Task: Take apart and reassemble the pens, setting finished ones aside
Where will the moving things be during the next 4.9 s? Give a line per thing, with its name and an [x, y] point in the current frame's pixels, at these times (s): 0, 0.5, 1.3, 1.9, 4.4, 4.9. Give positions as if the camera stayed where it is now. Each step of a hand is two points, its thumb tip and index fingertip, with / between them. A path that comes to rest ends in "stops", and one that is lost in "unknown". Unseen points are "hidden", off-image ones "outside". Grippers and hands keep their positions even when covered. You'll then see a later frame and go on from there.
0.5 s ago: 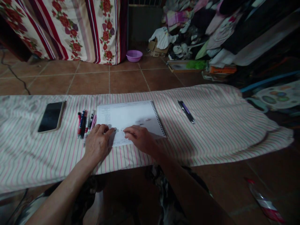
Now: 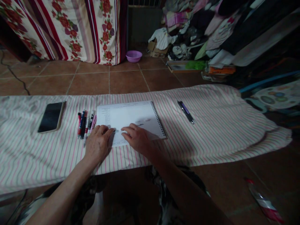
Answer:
right hand: [123, 134]/[122, 131] [120, 132]/[119, 131] [121, 132]/[118, 130] [124, 127]/[123, 126] [126, 131]/[123, 130] [125, 132]/[123, 129]

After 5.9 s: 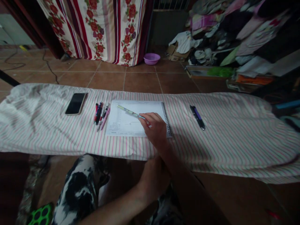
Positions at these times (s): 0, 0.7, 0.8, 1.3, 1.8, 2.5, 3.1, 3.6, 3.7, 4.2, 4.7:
light green pen: [131, 112] [127, 116] [126, 115] [109, 116] [106, 119] [107, 118] [107, 118] [112, 120] [114, 120] [124, 117] [114, 124]
left hand: [168, 163]/[172, 166] [126, 124]/[127, 122] [127, 124]/[126, 124] [119, 117]/[118, 119] [113, 119]/[113, 120] [116, 118]/[114, 120] [116, 118]/[114, 120] [117, 122]/[117, 119] [119, 122]/[118, 120] [119, 129]/[120, 128] [115, 127]/[115, 124]
right hand: [140, 118]/[139, 117] [136, 120]/[135, 116] [135, 119]/[134, 117] [128, 122]/[127, 116] [140, 120]/[138, 119] [135, 125]/[133, 125] [136, 123]/[134, 123] [131, 121]/[130, 116] [129, 122]/[127, 117] [135, 118]/[134, 117] [132, 118]/[129, 117]

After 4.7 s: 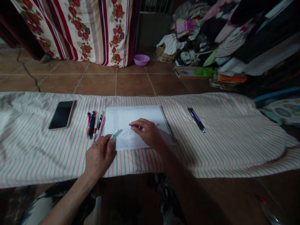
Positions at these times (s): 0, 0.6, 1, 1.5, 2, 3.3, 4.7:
light green pen: [111, 137] [108, 139] [108, 138] [109, 137] [109, 136] [113, 136] [118, 139]
left hand: [112, 141]/[112, 137] [109, 142]/[109, 138] [109, 141]/[109, 137] [109, 141]/[109, 136] [109, 141]/[110, 135] [113, 141]/[115, 134] [120, 142]/[121, 136]
right hand: [131, 128]/[128, 127] [125, 133]/[123, 134] [124, 133]/[123, 134] [124, 129]/[122, 131] [124, 127]/[121, 129] [125, 130]/[123, 130] [126, 137]/[121, 136]

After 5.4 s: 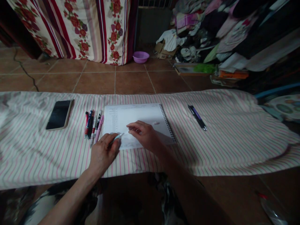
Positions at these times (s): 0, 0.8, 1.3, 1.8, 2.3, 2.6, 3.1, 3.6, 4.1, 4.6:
right hand: [130, 131]/[126, 129] [130, 133]/[125, 133] [131, 131]/[129, 131] [141, 126]/[138, 126] [134, 130]/[131, 131] [132, 130]/[129, 131] [132, 131]/[128, 131] stops

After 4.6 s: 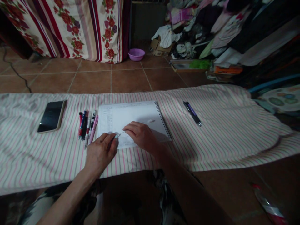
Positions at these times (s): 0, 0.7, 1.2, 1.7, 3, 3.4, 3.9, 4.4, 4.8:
light green pen: [113, 137] [110, 138] [108, 139] [108, 141] stops
right hand: [126, 131]/[123, 132] [126, 131]/[123, 132] [126, 132]/[123, 133] [127, 133]/[124, 133] [130, 136]/[126, 135] [129, 135]/[125, 135] [125, 137]/[122, 134] [119, 140]/[118, 137] [120, 140]/[119, 139]

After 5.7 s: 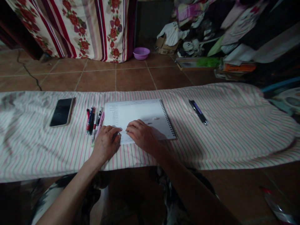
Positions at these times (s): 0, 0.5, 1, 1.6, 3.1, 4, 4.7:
left hand: [119, 135]/[121, 131] [124, 136]/[123, 131] [123, 134]/[123, 132] stops

